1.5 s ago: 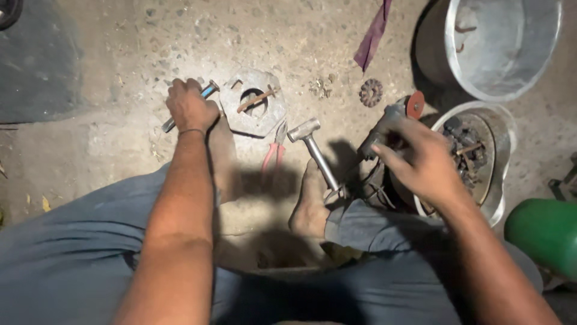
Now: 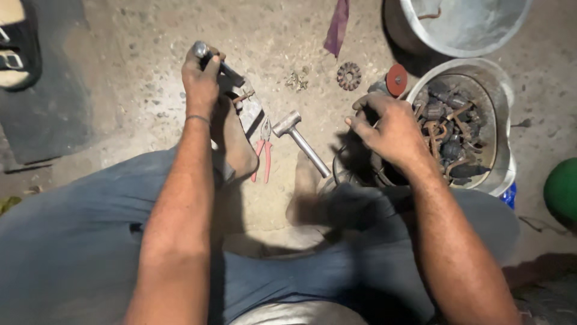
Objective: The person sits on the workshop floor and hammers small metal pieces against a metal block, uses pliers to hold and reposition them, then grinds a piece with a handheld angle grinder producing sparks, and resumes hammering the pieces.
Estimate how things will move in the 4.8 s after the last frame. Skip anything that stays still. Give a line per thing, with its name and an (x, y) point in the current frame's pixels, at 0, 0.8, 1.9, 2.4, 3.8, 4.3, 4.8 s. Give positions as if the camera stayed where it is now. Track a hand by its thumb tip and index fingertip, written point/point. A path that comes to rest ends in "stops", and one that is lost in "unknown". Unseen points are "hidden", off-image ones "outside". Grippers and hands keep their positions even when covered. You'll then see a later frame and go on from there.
steel hammer: (297, 137) (297, 137) (296, 134) (297, 131) (306, 90) (268, 72) (275, 88)
blue chisel: (219, 65) (235, 76) (249, 66) (233, 62) (254, 73) (253, 78) (258, 86)
left hand: (217, 54)/(215, 47) (235, 68)/(235, 61) (254, 76)/(248, 61) (243, 62)/(238, 56) (262, 86)/(256, 71) (259, 88)/(257, 72) (261, 93)/(262, 76)
right hand: (351, 119)/(361, 109) (337, 129)/(352, 118) (301, 153)/(309, 144) (305, 149)/(311, 142) (299, 108)/(303, 116) (267, 99)/(275, 104) (269, 111)/(276, 119)

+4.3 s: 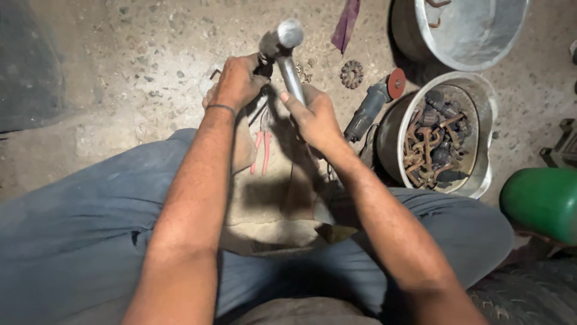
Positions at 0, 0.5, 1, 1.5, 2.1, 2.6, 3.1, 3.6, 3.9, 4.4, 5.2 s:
steel hammer: (288, 65) (297, 82) (294, 84) (316, 82) (330, 132) (333, 125) (330, 121) (328, 115) (302, 140) (263, 139) (312, 133)
blue chisel: (264, 68) (268, 77) (268, 76) (272, 80) (219, 57) (245, 57) (252, 64) (237, 85) (245, 106) (249, 98) (192, 27)
left hand: (266, 79)/(266, 62) (268, 84)/(271, 66) (269, 89)/(272, 69) (270, 90)/(271, 75) (231, 59)/(226, 50) (256, 65)/(253, 61) (262, 76)/(258, 69) (254, 94)/(252, 84) (245, 114)/(256, 95) (250, 103)/(255, 90) (198, 13)/outside
right hand: (283, 93)/(288, 99) (286, 106)/(291, 114) (283, 107)/(286, 117) (307, 109)/(307, 125) (321, 149)/(319, 165) (322, 145)/(317, 158) (317, 141)/(309, 156) (314, 138)/(310, 152) (295, 165)/(298, 163) (270, 166)/(282, 162) (300, 148)/(300, 154)

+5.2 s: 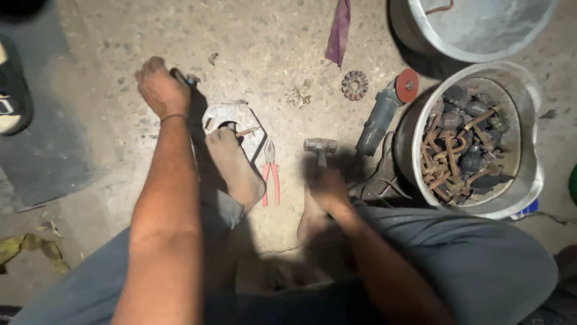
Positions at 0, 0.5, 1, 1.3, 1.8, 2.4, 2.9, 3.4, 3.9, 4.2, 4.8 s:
blue chisel: (183, 79) (195, 108) stops
dark metal part with copper rod: (245, 132) (245, 132) (245, 131) (246, 133) (247, 130) (245, 128) (243, 126) (236, 118) (237, 114) stops
left hand: (186, 66)/(166, 57) (236, 60)/(238, 58) (230, 127)/(222, 119) (233, 133)/(233, 127) (232, 129)/(231, 123) (232, 131)/(236, 125) (239, 128)/(236, 125) (233, 116)/(234, 112) (239, 114)/(231, 113) (240, 114)/(232, 112) (241, 110)/(234, 111)
right hand: (310, 173)/(313, 178) (314, 187)/(317, 188) (310, 176)/(310, 174) (311, 175)/(310, 171) (309, 179)/(308, 174) (312, 177)/(311, 174) (311, 176)/(311, 174) (312, 176)/(311, 173) (312, 178)/(312, 175) (311, 179)/(310, 174) (310, 172)/(309, 171)

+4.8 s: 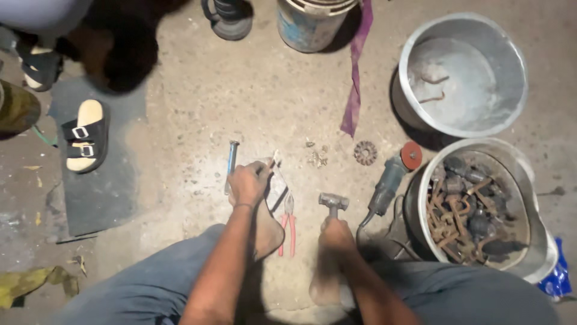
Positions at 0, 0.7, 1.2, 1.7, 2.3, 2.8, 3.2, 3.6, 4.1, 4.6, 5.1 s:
steel hammer: (333, 209) (334, 210) (334, 210) (334, 210) (334, 210) (335, 209) (314, 190) (288, 189) (291, 188) (289, 185) (294, 178)
dark metal part with copper rod: (269, 167) (268, 166) (268, 166) (268, 166) (267, 164) (269, 174) (273, 179) (273, 181) (275, 179) stops
left hand: (270, 167)/(263, 168) (271, 170)/(264, 169) (272, 173)/(263, 169) (271, 170)/(265, 168) (268, 167)/(265, 165) (267, 174)/(262, 176) (265, 183)/(263, 186) stops
right hand: (326, 228)/(325, 228) (327, 231)/(327, 230) (328, 234)/(326, 229) (327, 233)/(327, 230) (327, 234)/(326, 230) (329, 229)/(337, 226) (309, 211)/(315, 213) (291, 209)/(301, 206) (293, 207)/(305, 207) (291, 205)/(301, 206) (293, 198)/(301, 203)

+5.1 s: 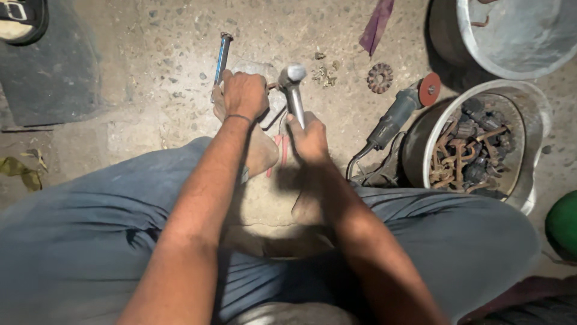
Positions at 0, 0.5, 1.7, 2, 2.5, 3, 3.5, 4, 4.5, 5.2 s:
steel hammer: (294, 92) (308, 90) (299, 92) (307, 90) (294, 91) (309, 88) (306, 93) (302, 96) (303, 95) (294, 99)
left hand: (261, 92)/(259, 94) (270, 90)/(263, 91) (267, 88)/(257, 93) (267, 86)/(257, 91) (257, 79)/(254, 79) (258, 92)/(257, 92) (259, 88)/(260, 84) (262, 92)/(259, 91) (258, 85)/(261, 87) (256, 84)/(257, 86)

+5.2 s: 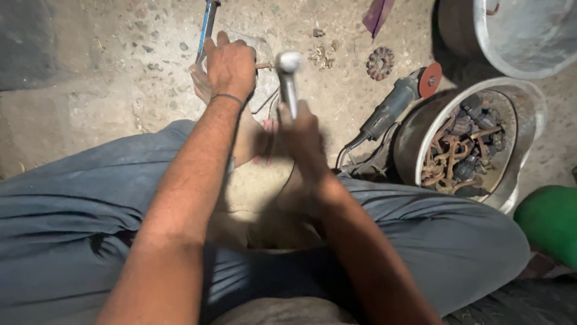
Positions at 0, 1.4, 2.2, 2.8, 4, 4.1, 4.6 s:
steel hammer: (288, 81) (314, 54) (344, 65) (330, 66) (300, 125) stops
dark metal part with copper rod: (261, 66) (261, 66) (261, 68) (262, 68) (248, 37) (243, 35) (242, 33)
left hand: (244, 58)/(245, 61) (245, 60)/(246, 63) (242, 60)/(243, 62) (242, 62)/(244, 63) (249, 41)/(242, 40) (246, 41)/(238, 40) (244, 38)/(237, 38)
right hand: (272, 105)/(287, 99) (300, 80)/(299, 88) (286, 101)/(309, 88) (304, 86)/(303, 87) (288, 77)/(292, 65) (277, 67)/(275, 50) (318, 61)/(319, 54)

